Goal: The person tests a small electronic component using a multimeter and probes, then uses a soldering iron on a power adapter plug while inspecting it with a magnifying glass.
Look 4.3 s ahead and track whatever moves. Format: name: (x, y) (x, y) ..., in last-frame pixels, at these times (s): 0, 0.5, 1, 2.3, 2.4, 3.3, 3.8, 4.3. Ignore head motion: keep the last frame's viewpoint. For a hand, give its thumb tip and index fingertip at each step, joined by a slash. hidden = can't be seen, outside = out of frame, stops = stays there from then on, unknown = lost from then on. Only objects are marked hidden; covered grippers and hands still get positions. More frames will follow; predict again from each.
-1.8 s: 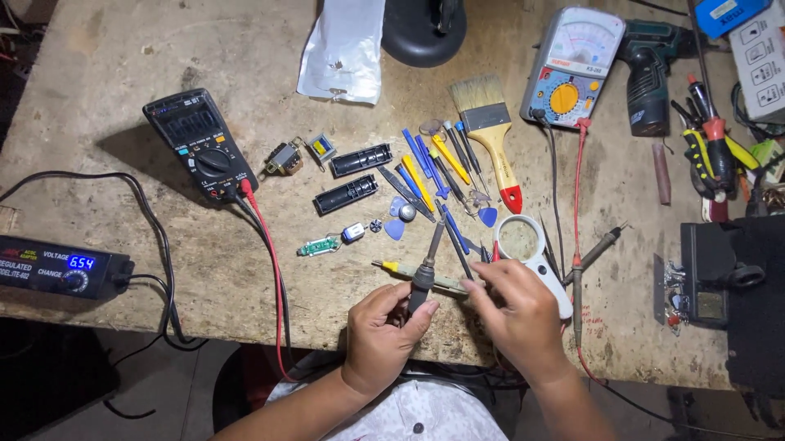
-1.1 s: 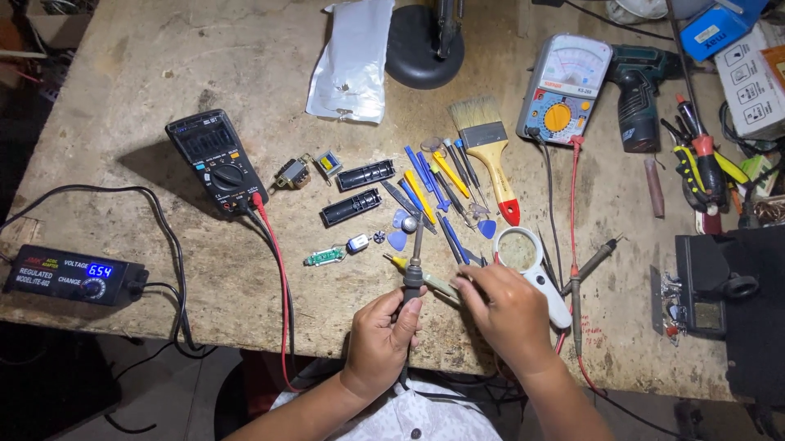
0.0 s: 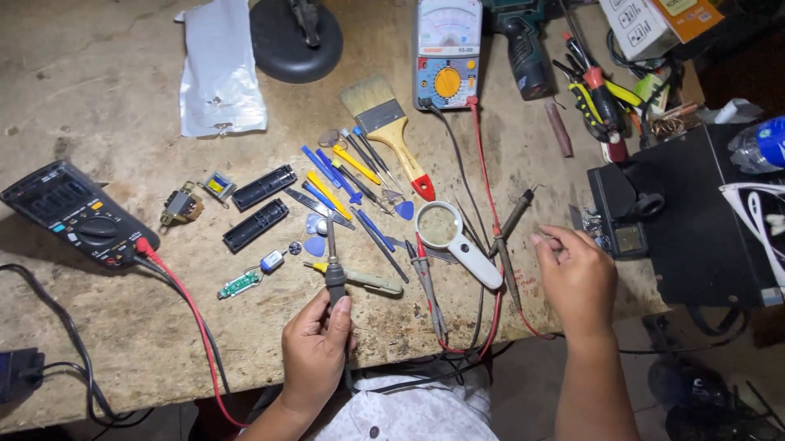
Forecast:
soldering iron with black handle: (335, 281) (384, 279) (383, 280) (376, 288) stops
black tweezers: (480, 220) (474, 219) (440, 233) (434, 234) (435, 234) (425, 242) (430, 238) (420, 240)
left hand: (348, 304)/(356, 302) (391, 302)/(383, 278) (391, 303)/(383, 277) (387, 313)/(381, 286) (387, 313)/(380, 287) (388, 315)/(379, 292) (377, 315)/(380, 289) (373, 313)/(379, 290)
right hand: (533, 241)/(536, 232) (478, 228)/(483, 226) (443, 243)/(441, 227) (447, 250)/(442, 233) (448, 251)/(441, 234) (438, 256)/(429, 243) (440, 252)/(434, 236) (434, 255)/(431, 238)

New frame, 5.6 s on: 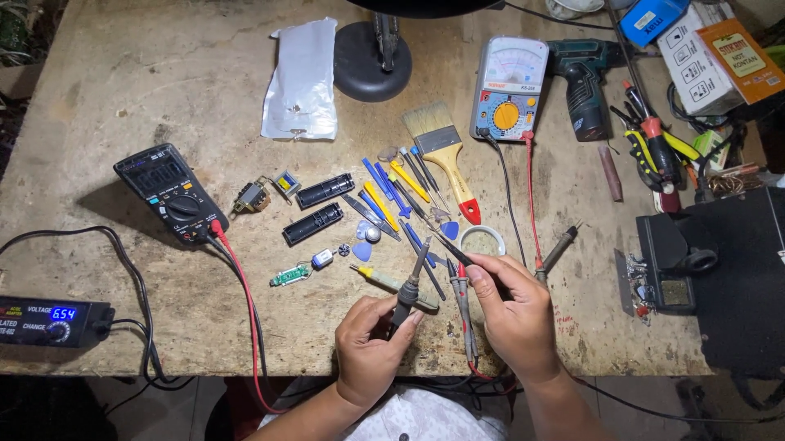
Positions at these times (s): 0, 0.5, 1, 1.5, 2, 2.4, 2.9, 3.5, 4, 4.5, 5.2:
soldering iron with black handle: (407, 295) (409, 299) (374, 282) (358, 276) (384, 281) (379, 283) (382, 283) (388, 294) stops
black tweezers: (459, 255) (473, 251) (544, 219) stops
white magnifying glass: (489, 250) (489, 250) (489, 250) (482, 257) (495, 218) (432, 253) (442, 271) (443, 277) (464, 304) (460, 304) (474, 323)
left hand: (418, 316)/(402, 299) (417, 319)/(403, 304) (372, 301)/(392, 285) (357, 295)/(376, 275) (378, 297)/(397, 298) (373, 294)/(383, 322) (372, 293)/(381, 321) (387, 308)/(391, 298) (400, 317)/(382, 305) (404, 315)/(380, 307) (391, 313)/(392, 300)
right hand: (471, 271)/(465, 255) (483, 261)/(476, 250) (548, 223)/(552, 208) (484, 272)/(501, 243) (522, 260)/(531, 228) (472, 312)/(489, 264) (478, 326)/(493, 277) (479, 320)/(498, 277) (524, 334)/(522, 301) (526, 335)/(516, 300) (533, 335)/(543, 347)

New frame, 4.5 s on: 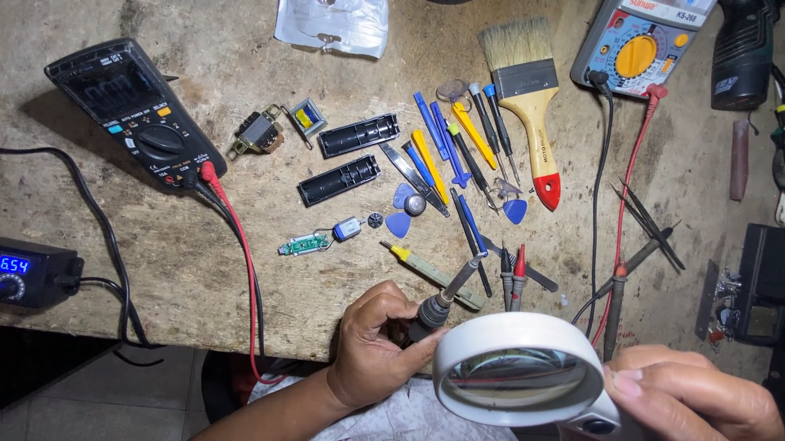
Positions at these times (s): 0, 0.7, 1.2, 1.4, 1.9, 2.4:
left hand: (446, 331)/(416, 317) (433, 334)/(433, 311) (424, 327)/(437, 313) (425, 326)/(436, 316) (409, 321)/(441, 307) (405, 321)/(442, 305)
right hand: (619, 411)/(618, 364) (619, 399)/(629, 417) (624, 410)/(617, 395) (624, 411)/(616, 394) (619, 403)/(619, 408) (620, 393)/(657, 432)

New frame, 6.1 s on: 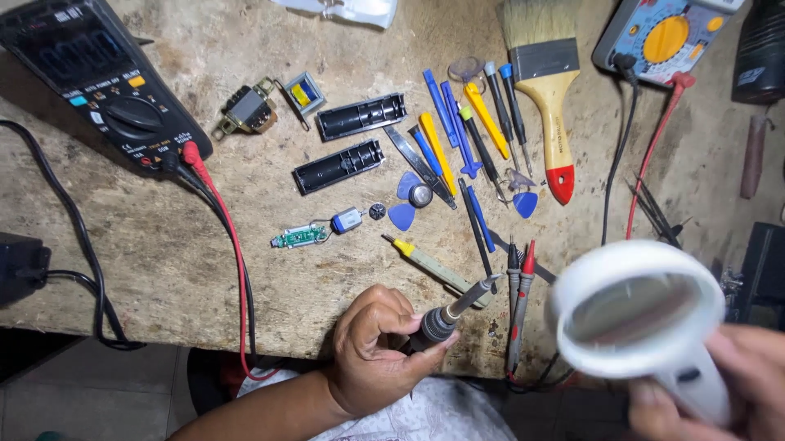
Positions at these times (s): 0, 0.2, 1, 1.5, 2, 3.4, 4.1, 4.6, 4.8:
soldering iron with black handle: (438, 325) (444, 324) (554, 339) (625, 388) (619, 382) (623, 402) outside outside outside
white magnifying glass: (656, 341) (579, 244) (567, 227) stops
left hand: (450, 338)/(410, 328) (455, 345)/(422, 328) (538, 358)/(541, 355) (611, 404)/(606, 402) (607, 398)/(601, 394) (612, 421)/(604, 409) outside outside (582, 433)/(580, 407)
right hand: (640, 386)/(716, 325) (579, 275)/(613, 245) outside outside outside outside outside outside outside

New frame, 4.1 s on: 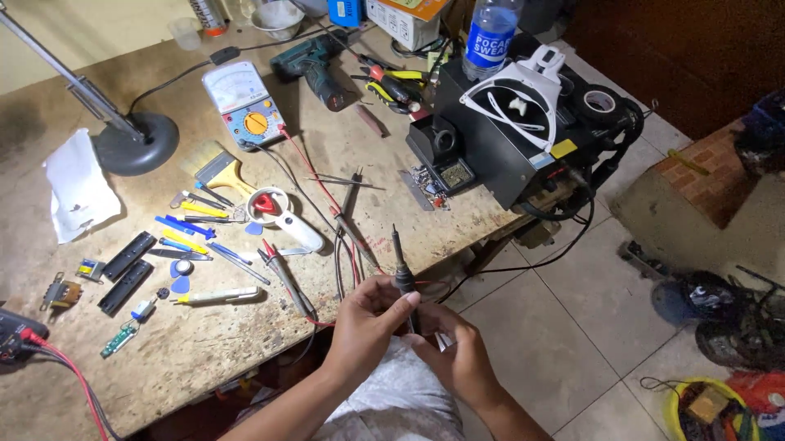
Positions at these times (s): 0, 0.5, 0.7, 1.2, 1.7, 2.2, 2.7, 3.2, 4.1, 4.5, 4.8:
soldering iron with black handle: (405, 282) (493, 194) (490, 171) (462, 147) hidden hidden hidden hidden hidden hidden hidden
left hand: (416, 297)/(407, 297) (373, 297)/(379, 290) (309, 304)/(316, 294) (147, 334)/(137, 328) (121, 330)/(102, 320) (130, 318)/(70, 301) (107, 340)/(71, 317) (117, 335)/(61, 321) (106, 340)/(75, 326) (160, 342)/(123, 335) (147, 358)/(147, 355)
right hand: (409, 336)/(412, 307) (515, 222)/(522, 209) (515, 194)/(521, 189) (472, 157)/(487, 161) (342, 194)/(341, 175) (205, 310)/(198, 290) (211, 293)/(210, 277) (212, 292)/(211, 276) (204, 300)/(207, 278) (233, 272)/(227, 244) (331, 263)/(353, 242)

